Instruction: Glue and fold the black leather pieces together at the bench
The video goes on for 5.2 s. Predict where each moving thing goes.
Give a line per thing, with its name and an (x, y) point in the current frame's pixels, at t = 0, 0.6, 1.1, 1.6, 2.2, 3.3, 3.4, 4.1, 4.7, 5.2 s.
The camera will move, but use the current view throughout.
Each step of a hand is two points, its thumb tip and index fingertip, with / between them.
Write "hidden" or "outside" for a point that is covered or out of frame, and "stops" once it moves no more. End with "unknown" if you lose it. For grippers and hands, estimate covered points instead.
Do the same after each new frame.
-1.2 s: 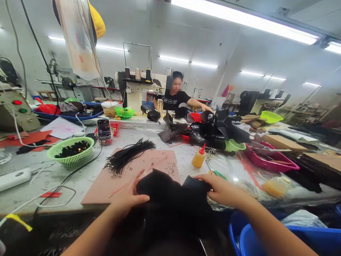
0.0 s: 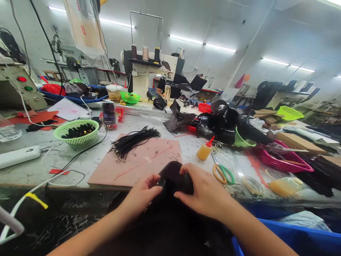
black leather piece: (172, 199) (163, 189) (156, 187) (158, 188) (154, 188) (156, 191) (155, 192) (142, 197) (146, 200) (147, 201)
left hand: (166, 188)/(165, 184) (154, 169)/(160, 164) (150, 164)/(158, 165) (156, 168)/(163, 160) (150, 161)/(157, 165) (153, 163)/(161, 154) (152, 179)/(155, 152) (146, 175)/(152, 165) (140, 182)/(147, 169) (142, 182)/(149, 168)
right hand: (185, 188)/(182, 178) (170, 185)/(169, 193) (163, 181)/(168, 189) (166, 171)/(171, 178) (161, 174)/(164, 183) (162, 164)/(161, 171) (163, 159)/(163, 164) (149, 196)/(154, 197) (149, 175)/(155, 176) (150, 170)/(155, 175)

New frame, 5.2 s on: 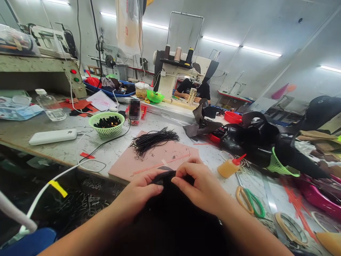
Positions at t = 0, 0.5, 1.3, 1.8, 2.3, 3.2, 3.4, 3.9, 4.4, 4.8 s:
black leather piece: (169, 212) (171, 211) (176, 207) (178, 214) (179, 229) (177, 234) (177, 235) (176, 239) (176, 235) (175, 233)
left hand: (166, 189)/(173, 175) (171, 185)/(174, 174) (173, 181)/(178, 168) (181, 201)/(172, 194) (174, 213)/(164, 204) (167, 211)/(156, 205) (165, 211)/(154, 205) (172, 212)/(172, 203) (172, 211)/(172, 209) (178, 204)/(174, 204)
right hand: (175, 178)/(180, 184) (177, 176)/(183, 185) (187, 179)/(187, 186) (184, 187)/(183, 195) (194, 207)/(186, 201) (182, 203)/(186, 209) (181, 202)/(185, 208) (178, 201)/(176, 205) (181, 193)/(178, 193) (181, 196)/(176, 194)

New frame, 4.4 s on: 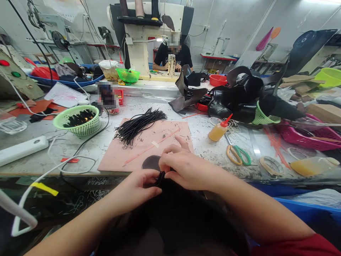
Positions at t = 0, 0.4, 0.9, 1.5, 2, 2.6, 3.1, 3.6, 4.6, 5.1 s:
black leather piece: (169, 210) (169, 209) (172, 201) (172, 201) (171, 202) (170, 201) (171, 200) (171, 200) (190, 201) (169, 193)
left hand: (163, 191)/(164, 188) (168, 182)/(166, 183) (168, 182)/(164, 182) (165, 184)/(163, 181) (165, 183)/(163, 181) (167, 177)/(157, 181) (164, 175)/(159, 180) (164, 169)/(162, 178) (148, 179)/(154, 183) (165, 171)/(176, 160)
right hand: (169, 171)/(165, 173) (170, 174)/(163, 175) (170, 165)/(169, 167) (166, 168)/(170, 166) (164, 173)/(165, 169) (162, 173)/(165, 169) (168, 165)/(168, 165) (166, 167)/(169, 168) (257, 162)/(242, 161) (164, 181)/(174, 187)

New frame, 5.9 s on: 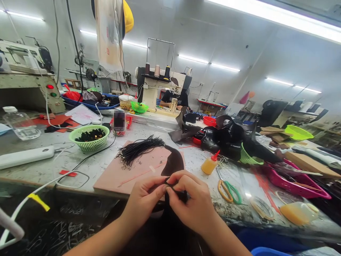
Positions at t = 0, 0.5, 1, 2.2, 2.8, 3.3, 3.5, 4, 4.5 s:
black leather piece: (168, 210) (166, 209) (166, 208) (161, 204) (163, 205) (162, 200) (163, 199) (162, 199) (162, 196)
left hand: (169, 186)/(174, 184) (168, 185)/(169, 184) (164, 186)/(165, 191) (156, 179)/(151, 182) (161, 181)/(153, 182) (156, 176)/(146, 180) (157, 176)/(145, 180) (157, 174)/(144, 181) (161, 177)/(168, 170)
right hand: (173, 187)/(179, 198) (175, 185)/(178, 193) (172, 186)/(174, 191) (169, 181)/(174, 185) (167, 179)/(169, 183) (170, 175)/(171, 178) (171, 174)/(172, 177) (170, 173)/(170, 174) (170, 171)/(173, 176)

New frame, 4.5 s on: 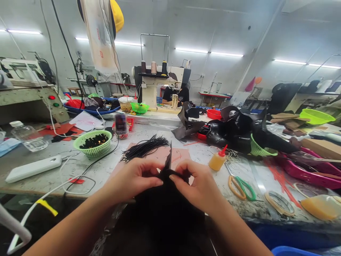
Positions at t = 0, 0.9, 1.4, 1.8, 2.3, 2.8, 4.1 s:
black leather piece: (166, 203) (167, 202) (168, 201) (169, 201) (174, 203) (178, 209) (182, 207)
left hand: (164, 182)/(170, 173) (167, 180)/(165, 183) (166, 184)/(174, 169) (168, 184)/(179, 169) (169, 186)/(178, 178) (172, 184)/(167, 192) (173, 175)/(173, 190)
right hand: (173, 175)/(177, 179) (174, 174)/(178, 179) (177, 174)/(179, 180) (176, 172)/(178, 179) (191, 171)/(189, 160) (184, 174)/(184, 181) (189, 175)/(187, 182)

